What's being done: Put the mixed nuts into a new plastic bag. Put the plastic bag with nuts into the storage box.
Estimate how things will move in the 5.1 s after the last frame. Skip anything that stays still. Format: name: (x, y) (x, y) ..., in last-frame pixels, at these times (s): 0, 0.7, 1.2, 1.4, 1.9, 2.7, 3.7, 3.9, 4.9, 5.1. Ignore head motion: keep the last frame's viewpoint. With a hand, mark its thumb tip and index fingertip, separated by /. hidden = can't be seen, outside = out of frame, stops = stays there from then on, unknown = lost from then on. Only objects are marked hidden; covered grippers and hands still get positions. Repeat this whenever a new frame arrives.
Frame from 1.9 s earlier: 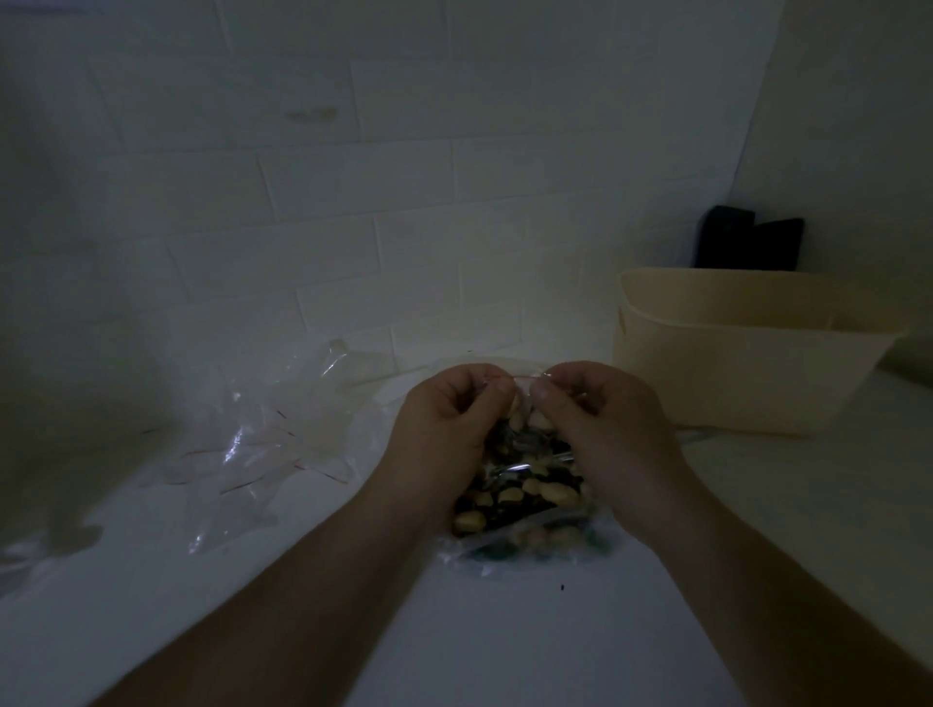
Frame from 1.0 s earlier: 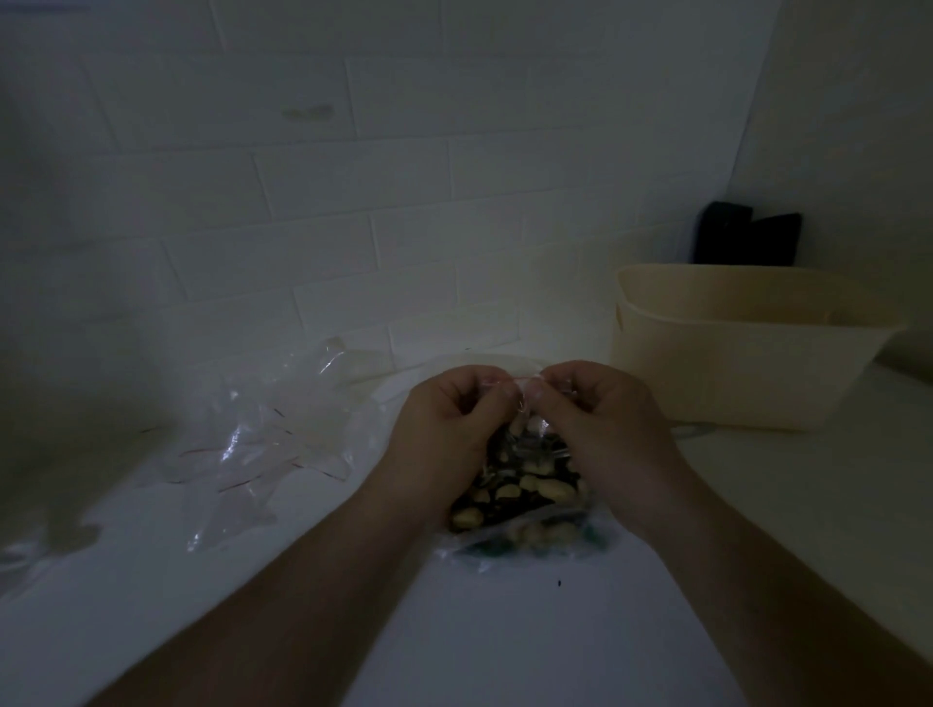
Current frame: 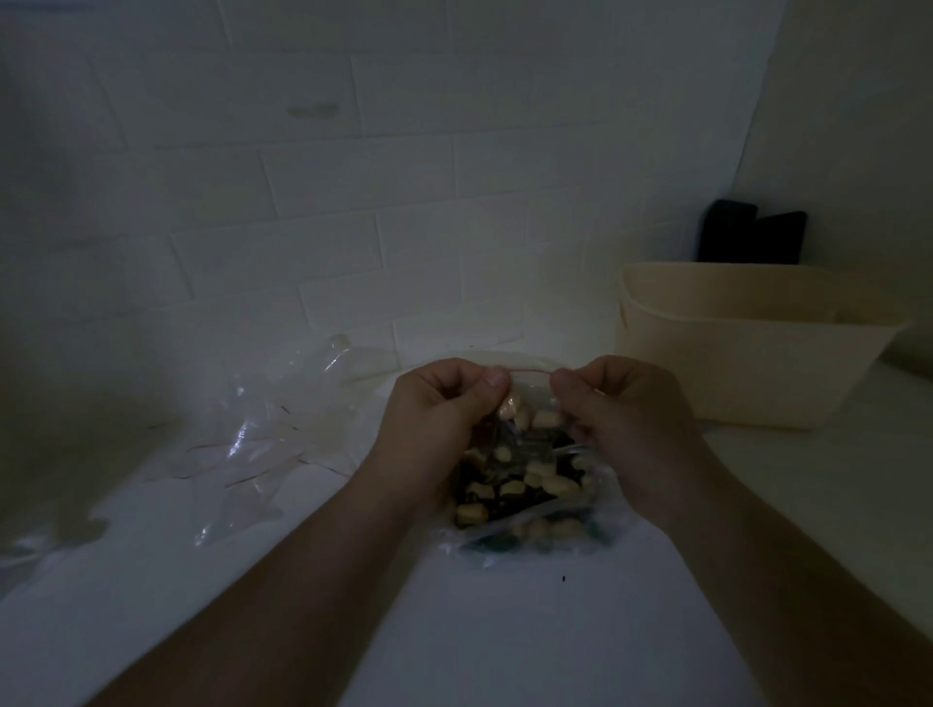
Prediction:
small clear zip bag: (529, 410) (529, 398) (531, 403) (529, 400) (536, 398) (604, 336) (738, 332) (691, 342) hidden hidden
beige plastic storage box: (752, 341) (752, 341) (752, 341) (752, 341) (752, 341) (752, 341) (799, 357) (817, 365) (769, 347) (772, 348)
left hand: (499, 374)/(509, 393) (510, 371)/(501, 337) (522, 402)/(512, 355) (516, 390)/(508, 360) (513, 381)/(514, 370) (546, 270)/(569, 325) (675, 366)/(665, 346) (686, 368)/(674, 347) (650, 301)/(648, 288) (675, 307)/(681, 314)
right hand: (549, 374)/(558, 403) (536, 380)/(521, 372) (545, 387)/(537, 367) (541, 384)/(525, 376) (539, 379)/(525, 381) (604, 324)/(603, 323) (730, 325)/(745, 322) (689, 328)/(703, 327) (733, 318)/(745, 368) (723, 318)/(716, 357)

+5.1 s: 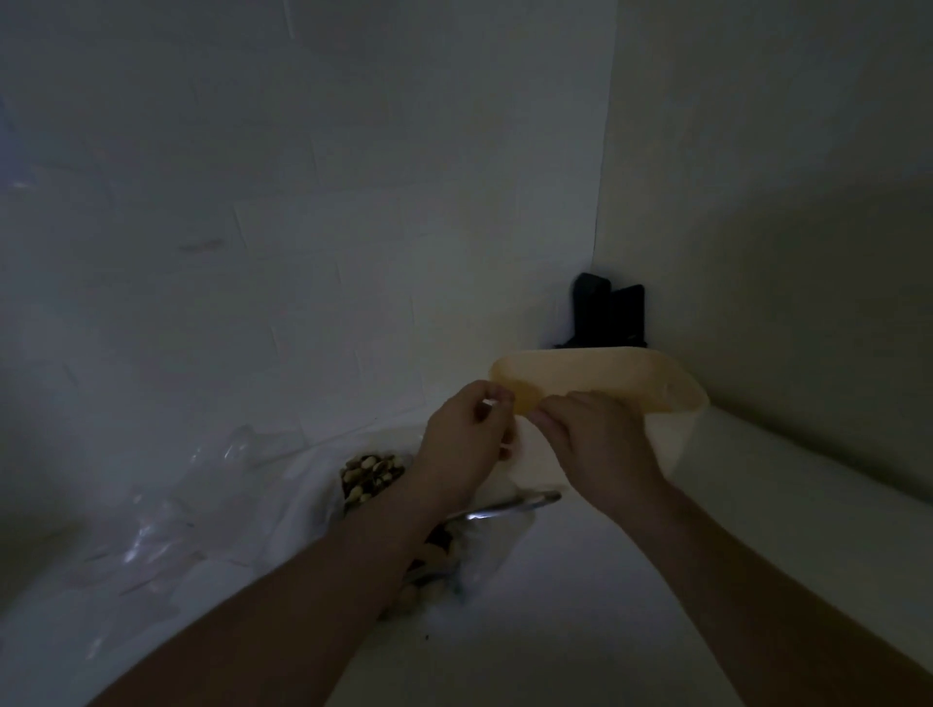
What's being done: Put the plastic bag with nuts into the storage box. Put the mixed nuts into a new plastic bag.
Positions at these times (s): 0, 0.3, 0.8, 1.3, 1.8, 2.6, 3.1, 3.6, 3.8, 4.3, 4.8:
small clear zip bag: hidden hidden (230, 541) (268, 448) (372, 492) (364, 510) (347, 506) (333, 485) (333, 490) (340, 492) (328, 476)
long metal spoon: (469, 515) (469, 515) (469, 515) (469, 515) (469, 515) (469, 515) (469, 515) (459, 522) (464, 499) (431, 447) (427, 493)
left hand: (506, 398)/(512, 402) (396, 469)/(408, 466) (229, 539)/(244, 532) (273, 418)/(277, 430) (364, 480)/(375, 478) (391, 551)/(381, 474) (374, 530)/(370, 478) (354, 501)/(347, 457) (358, 505)/(352, 465) (352, 482)/(351, 461) (350, 481)/(343, 440)
right hand: (536, 408)/(543, 433) (476, 422)/(479, 427) (366, 505)/(370, 506) (368, 478)/(364, 469) (382, 467)/(372, 480) (387, 499)/(380, 487) (371, 496)/(377, 486) (466, 526)/(465, 508) (480, 500)/(472, 455) (392, 468)/(386, 484) (392, 483)/(382, 474)

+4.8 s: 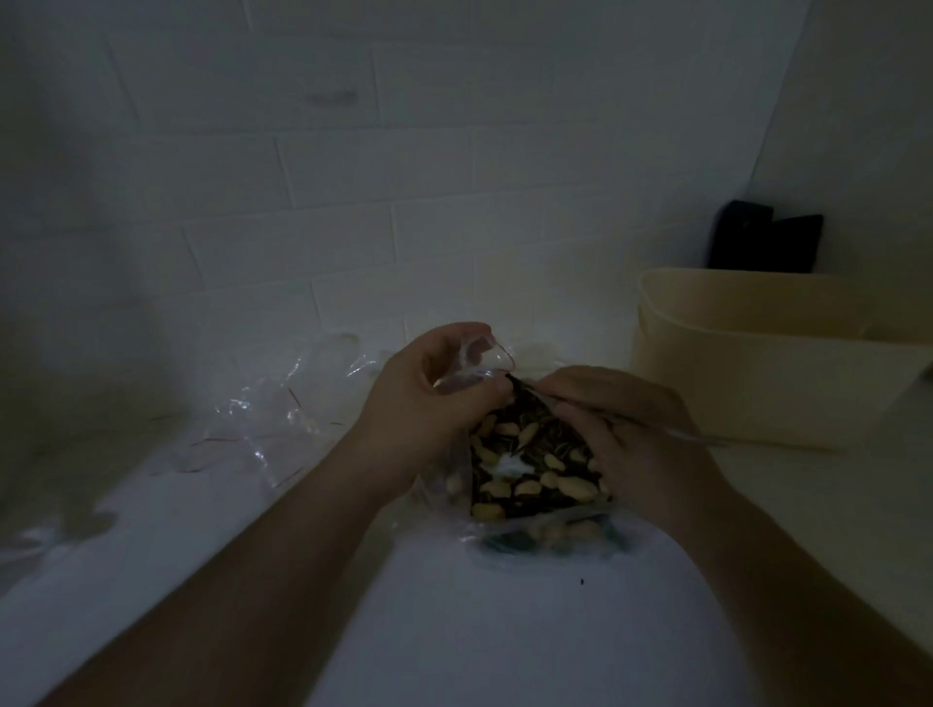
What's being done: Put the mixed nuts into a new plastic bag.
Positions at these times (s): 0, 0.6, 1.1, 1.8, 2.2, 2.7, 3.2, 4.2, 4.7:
small clear zip bag: (471, 379) (467, 386) (463, 399) (450, 393) (498, 412) (509, 420) (512, 419) (527, 412) (524, 409)
long metal spoon: (590, 413) (577, 390) (597, 367) (628, 361) (689, 333) (657, 301) (610, 266) (615, 272) (589, 285)
left hand: (501, 386)/(488, 341) (494, 385)/(481, 351) (498, 394)/(494, 391) (483, 388)/(469, 366) (524, 438)/(512, 386) (542, 441)/(522, 394) (550, 449)/(525, 379) (559, 431)/(530, 332) (550, 426)/(516, 325)
right hand: (560, 391)/(544, 380) (557, 388)/(538, 390) (577, 365)/(576, 395) (597, 362)/(585, 390) (653, 332)/(638, 365) (623, 302)/(615, 340) (582, 281)/(575, 312) (591, 283)/(591, 311) (567, 291)/(573, 306)

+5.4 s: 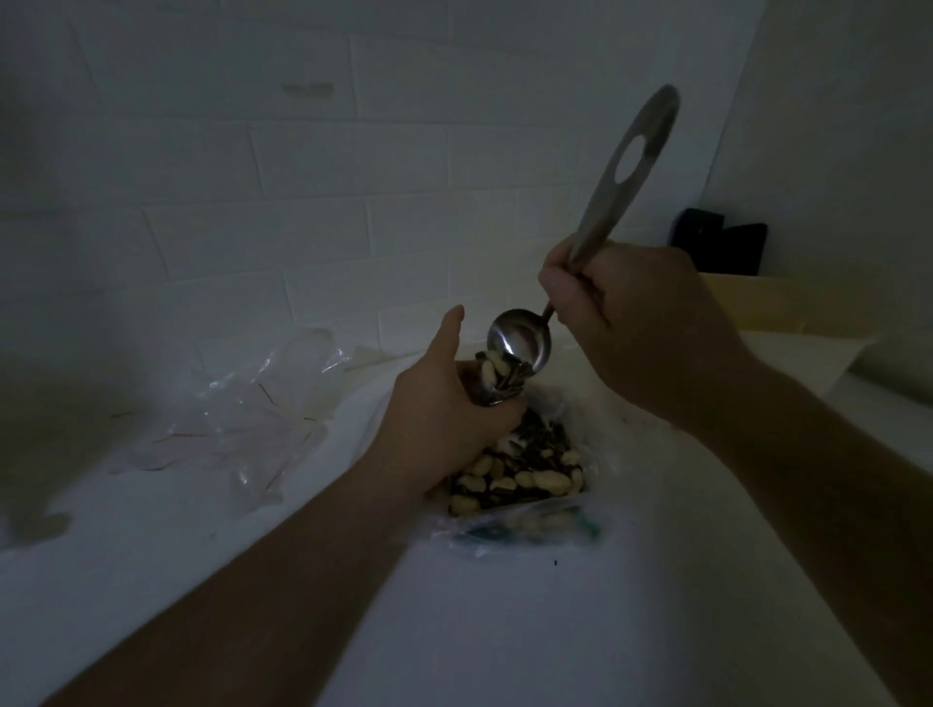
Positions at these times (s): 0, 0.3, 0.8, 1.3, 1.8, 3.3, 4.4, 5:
small clear zip bag: (491, 389) (496, 383) (507, 403) (497, 389) (501, 400) (455, 408) (458, 380) (501, 413)
long metal spoon: (577, 258) (603, 265) (596, 290) (601, 281) (642, 278) (545, 353) (679, 292) (592, 261)
left hand: (520, 396)/(454, 295) (530, 404)/(471, 293) (526, 415)/(499, 300) (520, 398)/(468, 277) (517, 388)/(478, 274) (445, 357)/(451, 380) (485, 377)/(464, 335) (536, 430)/(493, 340)
right hand: (549, 261)/(548, 277) (569, 264)/(570, 294) (567, 292)/(560, 309) (569, 277)/(556, 292) (617, 276)/(600, 295) (519, 358)/(526, 388) (647, 300)/(634, 328) (563, 268)/(565, 289)

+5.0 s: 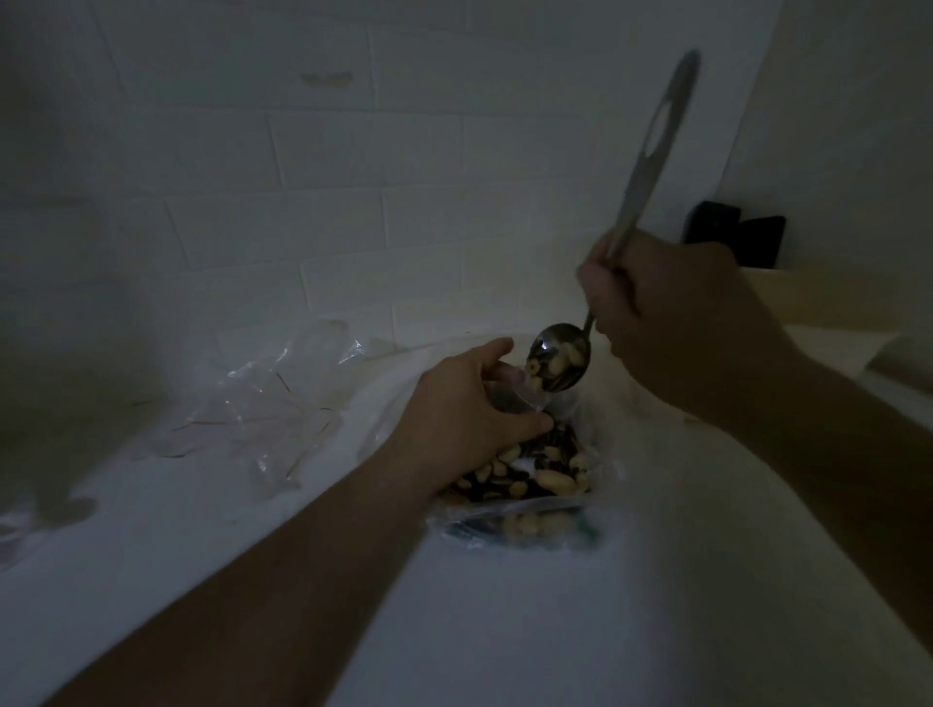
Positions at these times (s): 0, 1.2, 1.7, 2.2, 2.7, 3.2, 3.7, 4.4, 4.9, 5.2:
small clear zip bag: (518, 404) (465, 344) (475, 363) (470, 354) (491, 374) (480, 366) (502, 376) (488, 373) (485, 383) (481, 382)
long metal spoon: (615, 251) (626, 287) (557, 365) (637, 312) (671, 195) (596, 250) (689, 269) (679, 313) (623, 445) (634, 470)
left hand: (554, 421)/(509, 332) (490, 335)/(423, 262) (503, 350)/(436, 284) (491, 341)/(425, 273) (521, 370)/(457, 284) (521, 371)/(448, 284) (534, 375)/(482, 287) (514, 370)/(468, 277) (499, 390)/(483, 300) (492, 373)/(469, 272)
right hand: (585, 258)/(586, 279) (594, 301)/(599, 339) (522, 371)/(518, 393) (603, 316)/(594, 344) (634, 195)/(618, 222) (562, 250)/(551, 258) (652, 270)/(633, 286) (644, 310)/(617, 321) (600, 424)/(562, 405) (624, 402)/(567, 398)

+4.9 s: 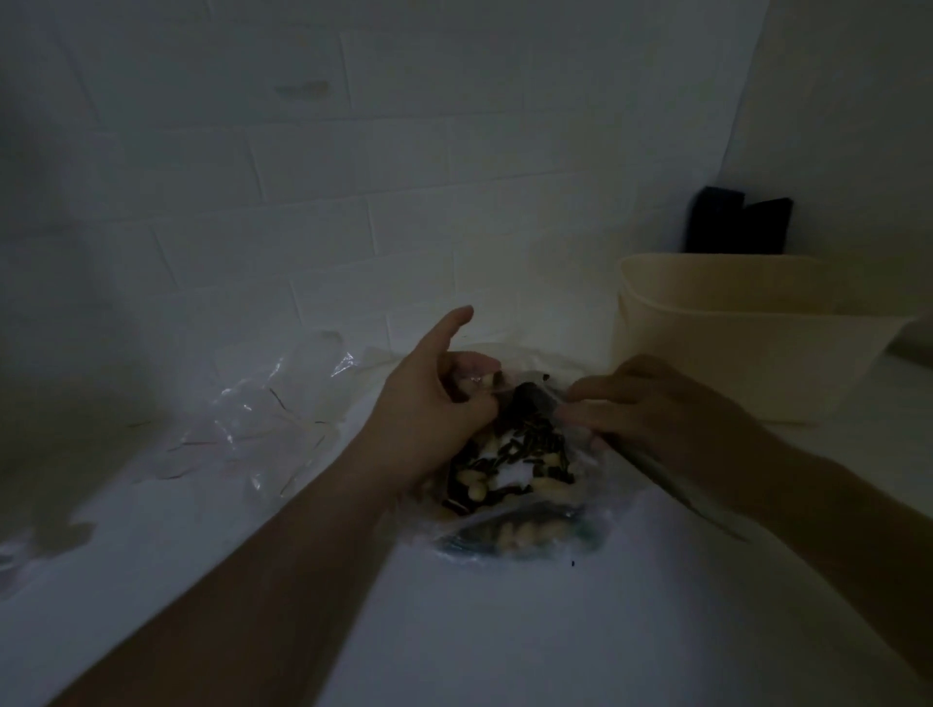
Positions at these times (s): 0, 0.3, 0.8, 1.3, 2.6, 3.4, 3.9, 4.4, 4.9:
small clear zip bag: (478, 391) (472, 390) (501, 391) (497, 427) (509, 393) (509, 392) (512, 393) (499, 393) (500, 400)
long metal spoon: (624, 449) (637, 475) hidden hidden hidden hidden hidden hidden hidden
left hand: (493, 397)/(472, 305) (484, 380)/(455, 278) (488, 361)/(487, 331) (496, 409)/(512, 412) (511, 368)/(512, 367) (479, 357)/(485, 359) (479, 357)/(490, 365) (467, 350)/(477, 376) (474, 356)/(479, 381)
right hand: (601, 427)/(560, 410) (624, 404)/(565, 402) (497, 372)/(509, 370) (511, 405)/(497, 400) (516, 357)/(507, 335) (539, 352)/(540, 356) (541, 353)/(538, 355) (534, 365)/(533, 366) (534, 359)/(535, 363)

